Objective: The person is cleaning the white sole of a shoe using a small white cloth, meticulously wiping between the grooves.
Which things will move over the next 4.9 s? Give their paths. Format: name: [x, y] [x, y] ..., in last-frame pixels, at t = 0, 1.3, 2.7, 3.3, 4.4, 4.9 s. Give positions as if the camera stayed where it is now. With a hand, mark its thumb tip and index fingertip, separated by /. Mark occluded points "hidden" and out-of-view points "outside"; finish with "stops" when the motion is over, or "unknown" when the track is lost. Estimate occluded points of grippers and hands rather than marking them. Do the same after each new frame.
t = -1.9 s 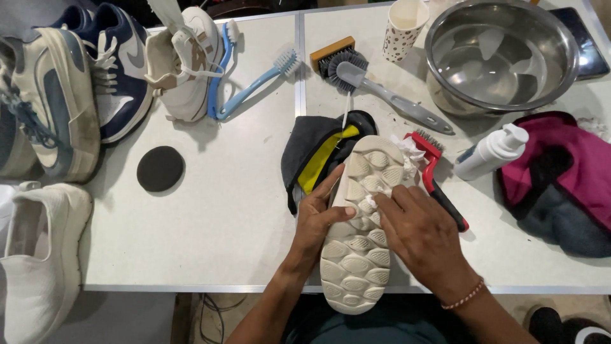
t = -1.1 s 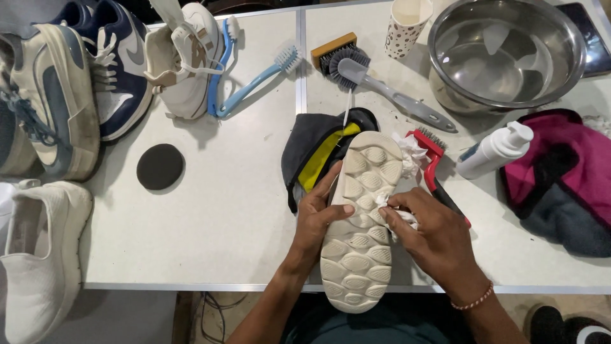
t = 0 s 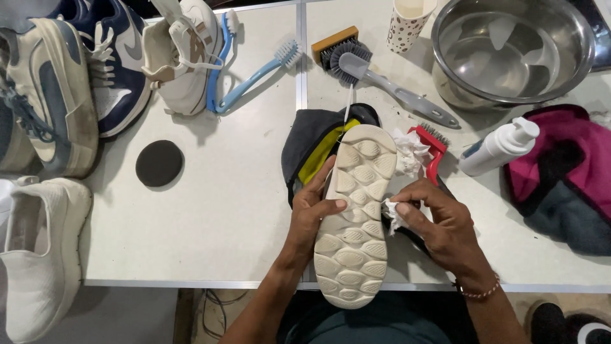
white shoe with grooved sole: [355, 217] [359, 212] [356, 215] [354, 217] [341, 209] [343, 203]
crumpled white tissue: [392, 214] hidden [377, 212] hidden [380, 222] [382, 221]
left hand: [346, 203]/[334, 157] [356, 217]/[323, 162] [357, 219]/[323, 166] [351, 221]/[316, 169] [331, 190]/[335, 146] [340, 199]/[335, 147]
right hand: [396, 205]/[391, 200] [370, 196]/[364, 183] [382, 195]/[381, 208] [384, 197]/[375, 207] [393, 208]/[396, 207] [387, 220]/[390, 211]

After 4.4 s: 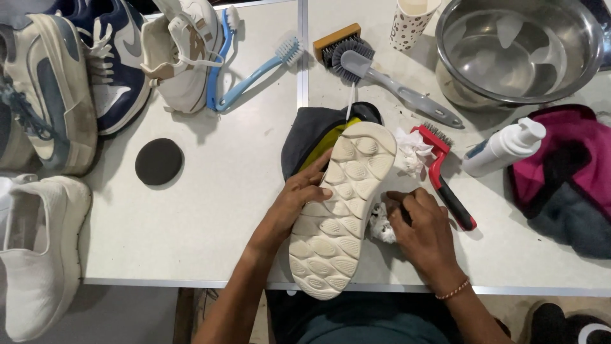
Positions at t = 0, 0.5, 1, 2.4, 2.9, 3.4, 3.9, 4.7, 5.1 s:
white shoe with grooved sole: [341, 210] [343, 205] [346, 189] [342, 201] [347, 203] [339, 213] [360, 221] stops
crumpled white tissue: [381, 224] [383, 222] [388, 205] hidden [396, 195] [391, 187] [344, 188] [339, 187] [338, 185]
left hand: [331, 191]/[335, 146] [340, 201]/[335, 147] [341, 189]/[335, 142] [338, 201]/[309, 172] [341, 203]/[318, 161] [326, 212]/[315, 167] [353, 223]/[320, 180] [333, 190]/[328, 168] [329, 184]/[331, 169]
right hand: [394, 210]/[397, 209] [387, 221]/[391, 212] [396, 199]/[394, 191] [382, 187]/[385, 198] [406, 186]/[402, 185] [405, 181]/[402, 177] [350, 189]/[348, 176] [350, 198]/[348, 184] [345, 191]/[348, 183]

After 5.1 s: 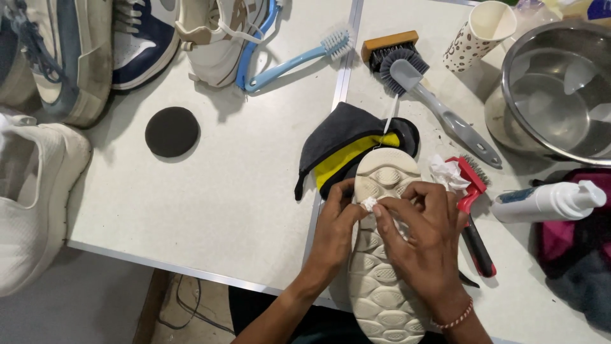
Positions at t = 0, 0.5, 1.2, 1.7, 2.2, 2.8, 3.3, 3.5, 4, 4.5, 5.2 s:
white shoe with grooved sole: [387, 250] [387, 249] [388, 248] [387, 250] [381, 251] [377, 253] [377, 254] [377, 253] [375, 253] [375, 254] [370, 253]
crumpled white tissue: [371, 204] [385, 212] [393, 221] [387, 211] [387, 214] [384, 220] [395, 228] [396, 228] [391, 229] [388, 227] [379, 221]
left hand: [364, 203]/[364, 184] [362, 202]/[365, 181] [379, 202]/[381, 172] [375, 200]/[383, 177] [370, 199]/[378, 206] [368, 200]/[364, 211] [376, 206]/[383, 194] [378, 206]/[383, 205] [372, 203]/[375, 213] [366, 199]/[362, 214] [357, 197]/[348, 210]
right hand: [379, 213]/[382, 205] [377, 209]/[378, 206] [383, 215]/[381, 204] [397, 198]/[418, 174] [399, 192]/[413, 164] [401, 199]/[420, 169] [401, 198]/[405, 175] [403, 200]/[412, 172] [402, 203]/[419, 167] [402, 203]/[422, 170] [397, 200]/[417, 168]

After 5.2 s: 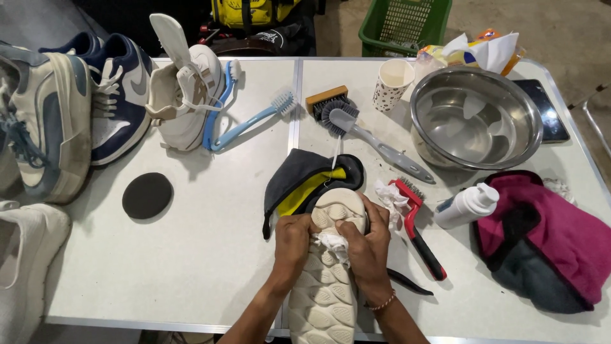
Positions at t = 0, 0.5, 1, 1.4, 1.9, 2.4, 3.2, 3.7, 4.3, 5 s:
white shoe with grooved sole: [329, 273] [344, 271] [350, 275] [352, 275] stops
crumpled white tissue: [333, 244] [345, 247] stops
left hand: [313, 225]/[305, 238] [323, 246]/[315, 216] [318, 249]/[333, 239] [310, 244]/[329, 244] [325, 244]/[332, 241] [317, 244]/[328, 244] [319, 245]/[321, 246] [327, 244]/[329, 240] [321, 246]/[322, 243] [313, 262]/[315, 258]

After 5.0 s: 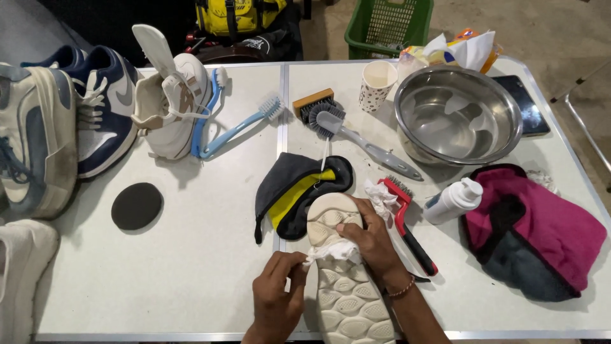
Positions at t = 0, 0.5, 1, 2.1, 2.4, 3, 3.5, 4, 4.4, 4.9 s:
white shoe with grooved sole: [347, 277] [348, 282] [343, 281] [342, 276] [344, 277] [344, 273] [348, 276] [304, 276] [273, 292] [304, 278]
crumpled white tissue: [336, 251] [338, 262] [337, 255] [368, 257] [368, 265] [373, 252] [376, 250] [369, 254] [365, 253] [382, 229]
left hand: [304, 265]/[305, 261] [329, 295]/[333, 292] [335, 277]/[338, 275] [326, 264]/[297, 231] [331, 248]/[300, 223] [318, 232]/[309, 223] [311, 210]/[344, 212] [273, 239]/[282, 235] [258, 262]/[269, 255] [264, 247]/[278, 234]
right hand: [339, 225]/[338, 198] [340, 227]/[336, 203] [349, 223]/[349, 201] [380, 261]/[370, 246] [375, 261]/[366, 255] [380, 259]/[376, 256] [373, 252]/[368, 239] [389, 239]/[379, 225] [373, 248]/[372, 231] [392, 238]/[382, 221]

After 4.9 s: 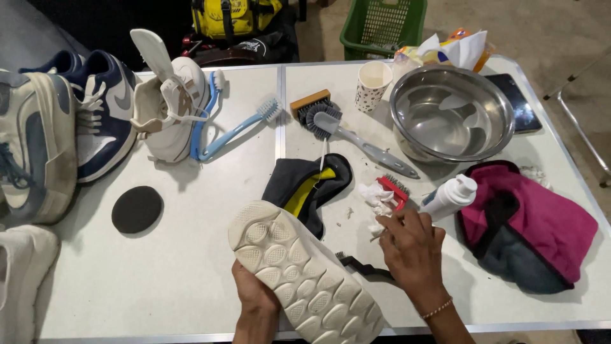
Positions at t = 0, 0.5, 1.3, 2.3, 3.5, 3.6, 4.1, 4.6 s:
white shoe with grooved sole: [304, 277] [319, 267] [319, 280] [299, 276] [292, 271] [293, 271] [298, 301] [303, 273]
crumpled white tissue: [379, 227] [375, 237] [375, 237] [386, 228] [397, 223] stops
crumpled white tissue: [375, 196] [372, 197] [390, 215] [372, 236] [376, 250] [374, 249] [369, 252] [363, 250]
red and black wire brush: [399, 202] [399, 195] [403, 204] [416, 213] stops
thin black brush: [370, 271] [370, 271] [370, 271] [369, 260] [417, 268] [417, 268] [417, 268] [407, 261]
left hand: [264, 247]/[277, 235] [261, 236]/[276, 220] [261, 239]/[279, 223] [238, 246]/[260, 224] [218, 275]/[239, 251] [220, 278]/[246, 251] [262, 275]/[296, 285] [261, 287]/[278, 269]
right hand: [390, 236]/[379, 219] [376, 210]/[380, 208] [393, 222]/[383, 220] [370, 239]/[370, 239] [373, 253]/[373, 250] [371, 252]/[371, 249] [363, 254]/[367, 245] [380, 252]/[359, 243]

